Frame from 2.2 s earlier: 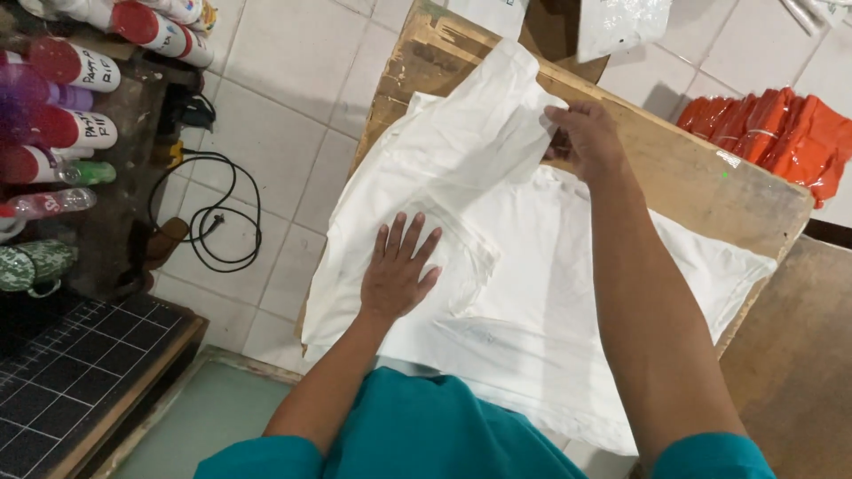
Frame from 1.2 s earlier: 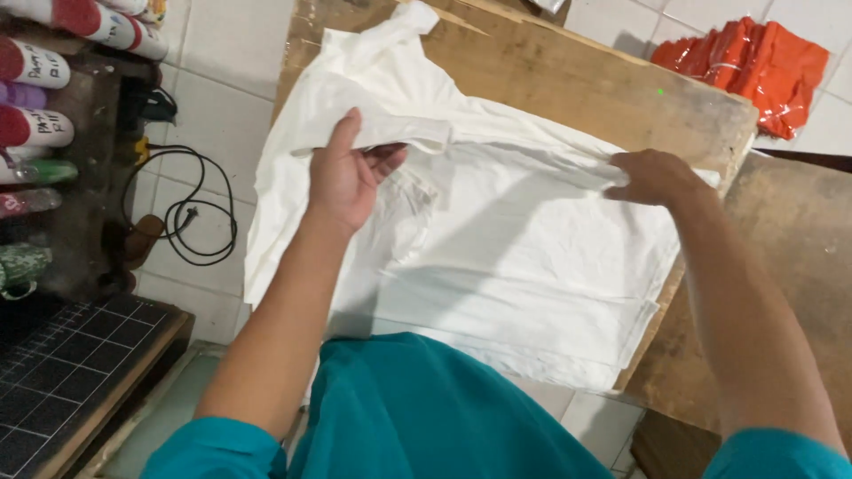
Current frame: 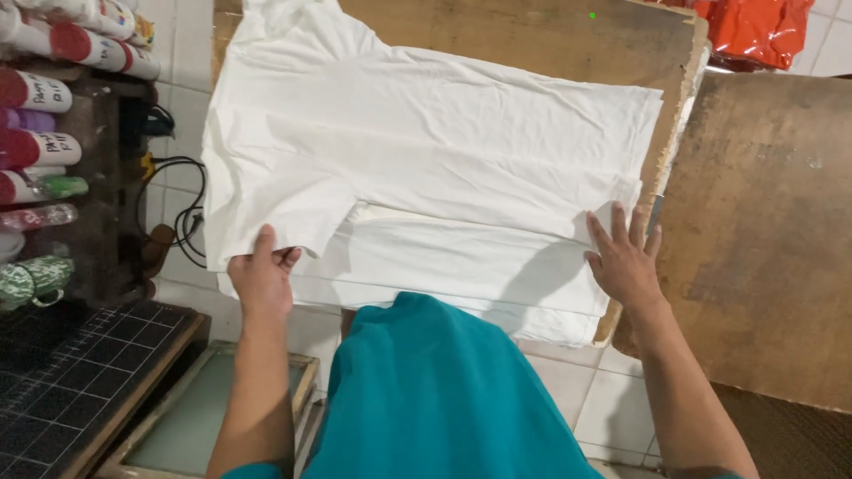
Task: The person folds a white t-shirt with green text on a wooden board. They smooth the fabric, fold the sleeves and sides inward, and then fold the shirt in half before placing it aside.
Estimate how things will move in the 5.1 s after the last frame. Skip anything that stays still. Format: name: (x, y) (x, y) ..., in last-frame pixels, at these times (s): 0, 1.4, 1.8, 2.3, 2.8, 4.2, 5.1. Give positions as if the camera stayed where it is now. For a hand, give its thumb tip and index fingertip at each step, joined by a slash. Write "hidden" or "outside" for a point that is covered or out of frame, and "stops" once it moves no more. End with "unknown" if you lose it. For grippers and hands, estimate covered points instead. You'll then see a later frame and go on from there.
white t-shirt with green text: (426, 180) (348, 183) (360, 185) (362, 187) (370, 192) (417, 193) (418, 193)
left hand: (266, 227)/(267, 240) (315, 194)/(316, 148) (185, 191)/(155, 142) (256, 262)/(271, 241) (243, 251)/(262, 244) (358, 209)/(374, 176) (461, 235)/(468, 194)
right hand: (586, 250)/(584, 215) (274, 268)/(271, 253) (274, 266)/(269, 250) (299, 267)/(299, 253) (340, 254)/(334, 250) (603, 251)/(599, 223) (596, 193)/(614, 152)

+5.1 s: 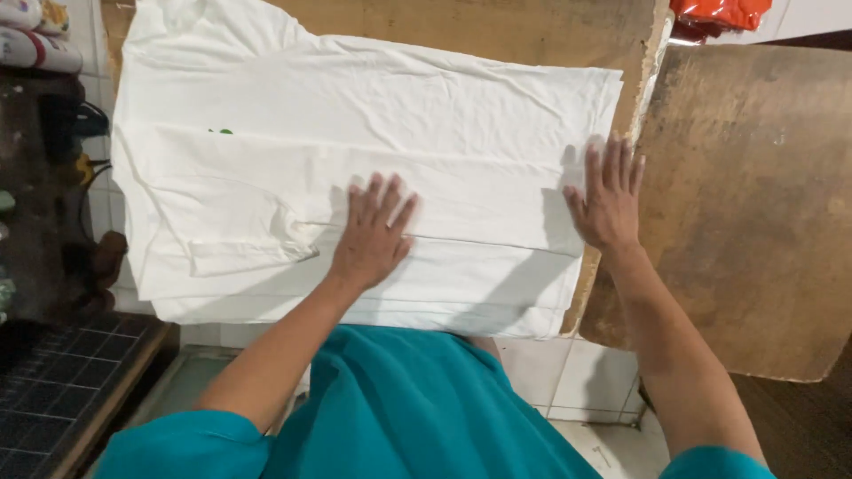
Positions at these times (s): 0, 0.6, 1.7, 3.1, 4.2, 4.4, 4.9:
white t-shirt with green text: (366, 200) (349, 196) (338, 201) (273, 202) (293, 192) (277, 198) (238, 182)
left hand: (416, 242)/(420, 199) (542, 305)/(542, 302) (470, 292)/(473, 284) (146, 282)/(180, 276) (307, 298)/(323, 303) (263, 301)/(289, 305) (89, 320)/(74, 317)
right hand: (557, 187)/(573, 144) (576, 181)/(582, 160) (503, 172)/(500, 167) (174, 143)/(186, 135) (287, 149)/(293, 139) (228, 154)/(239, 134) (108, 157)/(111, 123)

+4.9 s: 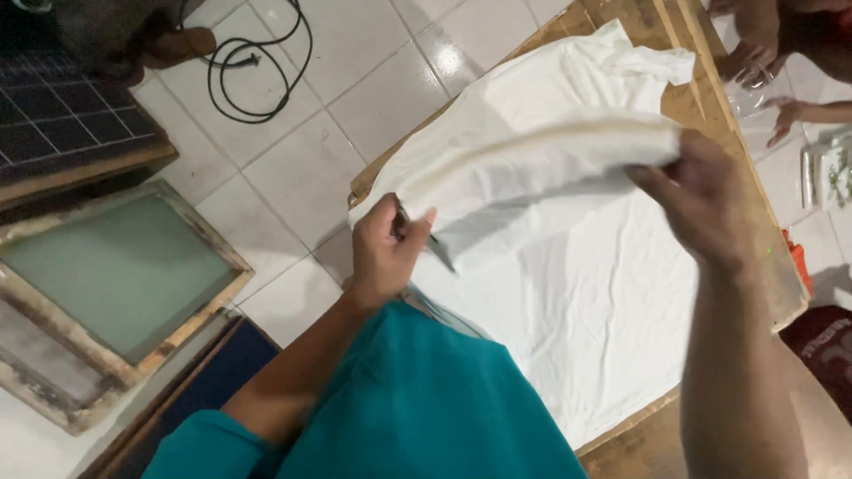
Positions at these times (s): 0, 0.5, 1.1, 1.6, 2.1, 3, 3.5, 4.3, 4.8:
white t-shirt with green text: (526, 186) (542, 232) (542, 232) (542, 232) (531, 226) (538, 226) (543, 237) outside (700, 30)
left hand: (431, 220)/(420, 207) (434, 255)/(455, 248) (577, 182)/(580, 138) (461, 236)/(472, 209) (461, 260)/(448, 251) (469, 274)/(457, 254) (552, 264)/(546, 256) outside (612, 86)/(616, 51)
right hand: (632, 172)/(654, 156) (607, 385)/(598, 362) (619, 221)/(648, 201) (570, 335)/(591, 321) (524, 272)/(528, 275) (555, 354)/(566, 350) (608, 327)/(605, 325) outside (784, 244)/(806, 234)

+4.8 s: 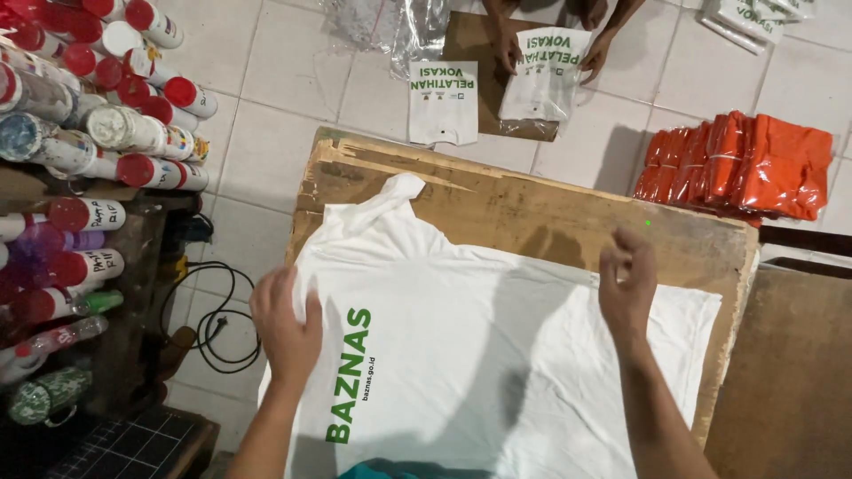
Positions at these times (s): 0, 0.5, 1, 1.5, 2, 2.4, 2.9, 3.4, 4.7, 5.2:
white t-shirt with green text: (486, 366) (486, 366) (485, 350) (487, 349) (468, 347) (472, 348) (465, 342) (461, 335) (487, 411) (479, 401)
left hand: (314, 294)/(298, 269) (300, 463)/(270, 431) outside (277, 473)/(268, 472) outside outside outside outside outside unknown
right hand: (606, 254)/(615, 233) outside/(567, 469) outside outside outside outside outside outside outside unknown

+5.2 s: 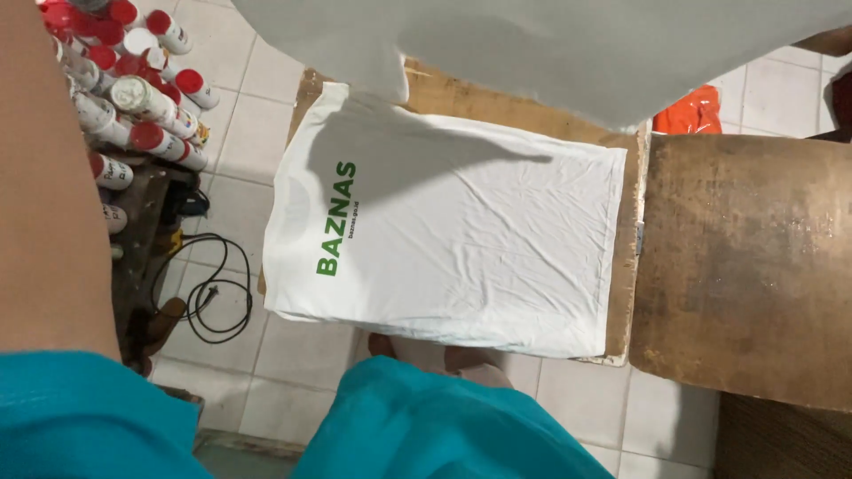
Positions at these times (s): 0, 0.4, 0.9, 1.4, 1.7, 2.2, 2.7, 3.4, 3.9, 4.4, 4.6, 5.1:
white t-shirt with green text: (437, 222) (433, 228) (429, 235) (434, 242) (437, 243) (435, 220) (447, 195) (448, 205) (455, 217) (444, 206) stops

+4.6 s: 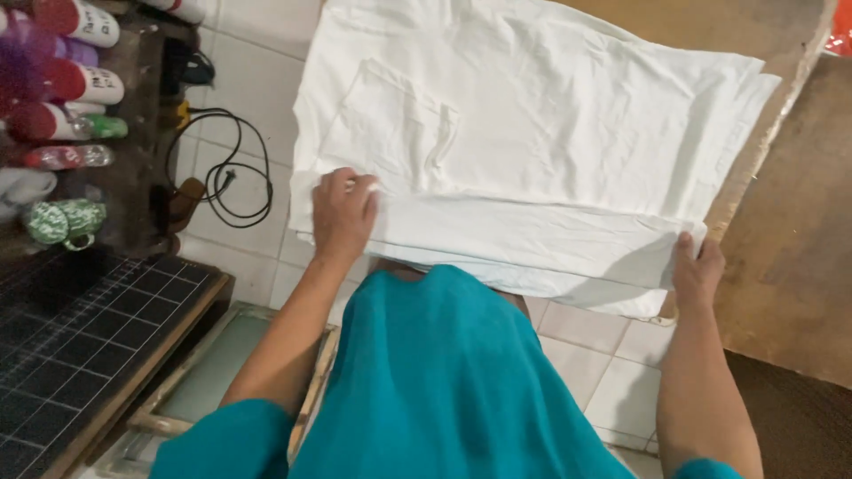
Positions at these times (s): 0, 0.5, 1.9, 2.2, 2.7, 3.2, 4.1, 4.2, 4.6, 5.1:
white t-shirt with green text: (513, 146) (515, 147) (460, 157) (470, 130) (461, 86) (468, 89) (525, 116) (529, 116) (549, 119) (563, 117)
left hand: (371, 195)/(370, 180) (452, 183)/(444, 182) (289, 213)/(285, 220) (291, 213)/(286, 220) (281, 196)/(279, 200) (351, 27)/(350, 18) outside outside outside outside
right hand: (689, 233)/(691, 256) (703, 234)/(703, 244) (421, 83)/(434, 78) (432, 84)/(439, 66) outside outside (758, 79)/(774, 84) (765, 73)/(775, 81) (709, 152)/(749, 142) (749, 64)/(754, 61)

